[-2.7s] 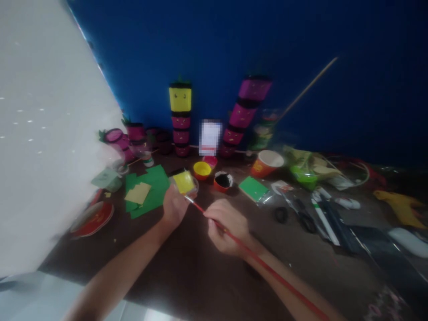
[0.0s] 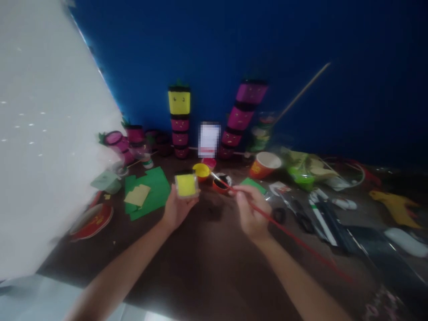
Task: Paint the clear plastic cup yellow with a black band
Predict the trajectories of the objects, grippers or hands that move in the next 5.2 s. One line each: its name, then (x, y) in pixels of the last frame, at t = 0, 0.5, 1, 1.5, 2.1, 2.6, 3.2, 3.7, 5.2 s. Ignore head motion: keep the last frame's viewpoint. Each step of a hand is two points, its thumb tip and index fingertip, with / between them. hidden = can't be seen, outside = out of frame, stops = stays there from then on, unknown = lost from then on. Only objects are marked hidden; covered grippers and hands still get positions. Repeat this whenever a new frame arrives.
long red paintbrush: (269, 218) (270, 216) (245, 184) (240, 180) (255, 225) (258, 227) (258, 229) (259, 229) (256, 229)
left hand: (174, 182)/(190, 180) (196, 199)/(197, 188) (188, 193)/(189, 184) (188, 190)/(188, 187) (194, 193)/(194, 178) (195, 194)/(195, 179) (196, 195)/(196, 179) (196, 195)/(196, 181) (194, 192)/(194, 187)
right hand: (239, 193)/(233, 188) (241, 189)/(234, 188) (217, 175)/(215, 178) (216, 173)/(214, 175) (225, 201)/(221, 198) (229, 204)/(223, 202) (229, 203)/(223, 202) (229, 204)/(224, 204) (227, 203)/(218, 202)

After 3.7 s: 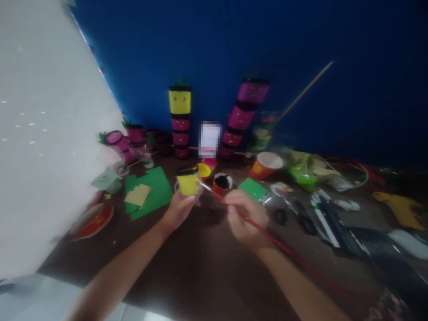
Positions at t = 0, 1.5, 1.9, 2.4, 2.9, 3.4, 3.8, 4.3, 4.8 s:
left hand: (196, 195)/(196, 181) (194, 192)/(195, 187) (194, 193)/(194, 181) (192, 192)/(190, 190) (191, 192)/(189, 192) (192, 193)/(189, 191) (190, 190)/(189, 189) stops
right hand: (230, 205)/(224, 204) (227, 203)/(218, 202) (223, 204)/(215, 204) (228, 205)/(220, 202) (225, 207)/(216, 207) (226, 207)/(218, 206) (227, 208)/(220, 210) stops

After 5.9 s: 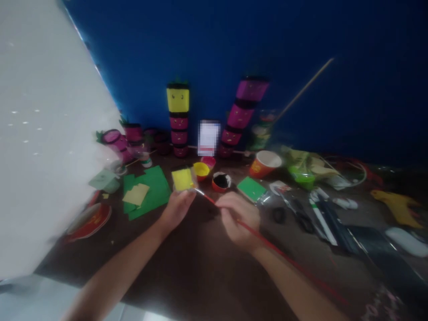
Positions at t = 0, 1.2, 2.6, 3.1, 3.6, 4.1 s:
long red paintbrush: (255, 234) (235, 177) (256, 225) (257, 226) (255, 226) (251, 228)
right hand: (225, 208)/(218, 210) (213, 172)/(209, 173) (228, 197)/(221, 197) (228, 198)/(220, 197) (227, 197)/(220, 197) (221, 202)/(215, 204)

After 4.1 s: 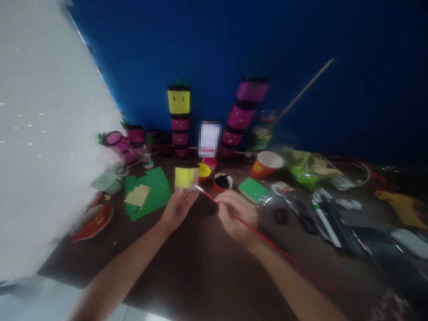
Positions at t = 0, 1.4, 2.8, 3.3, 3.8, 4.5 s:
long red paintbrush: (253, 229) (252, 233) (250, 238) stops
right hand: (223, 203)/(216, 205) (221, 207)/(215, 208) (217, 205)/(210, 204) (218, 207)/(212, 207) (218, 208)/(212, 206) (216, 211)/(209, 210)

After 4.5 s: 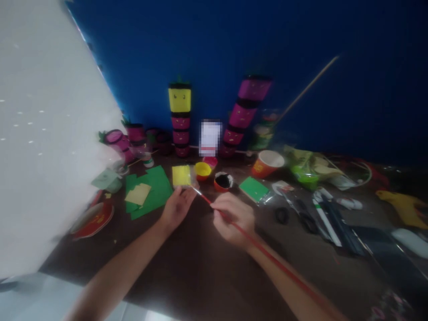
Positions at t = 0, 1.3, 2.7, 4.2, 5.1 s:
long red paintbrush: (249, 236) (255, 234) (235, 172) (255, 223) (255, 223)
left hand: (180, 185)/(185, 185) (185, 188)/(190, 186) (178, 183)/(184, 177) (181, 185)/(189, 180) (181, 184)/(188, 180)
right hand: (217, 210)/(210, 209) (223, 204)/(217, 201) (219, 172)/(217, 174) (221, 195)/(220, 194) (220, 195)/(218, 196)

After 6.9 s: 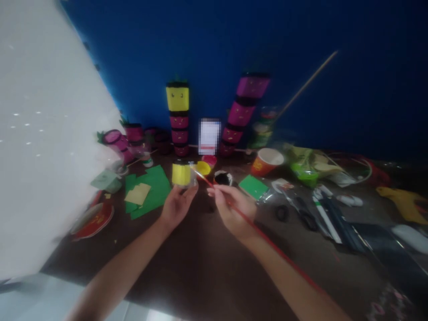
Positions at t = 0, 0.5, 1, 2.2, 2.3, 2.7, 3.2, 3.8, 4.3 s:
long red paintbrush: (247, 220) (247, 222) (247, 223) (249, 229) (251, 229) (251, 229) (250, 230) (245, 230) (257, 207)
right hand: (216, 190)/(213, 188) (214, 191)/(210, 189) (215, 194)/(209, 196) (215, 199)/(209, 199) (218, 197)/(211, 197) (218, 194)/(211, 193) (216, 200)/(209, 201) (213, 203)/(206, 204) (224, 181)/(218, 180)

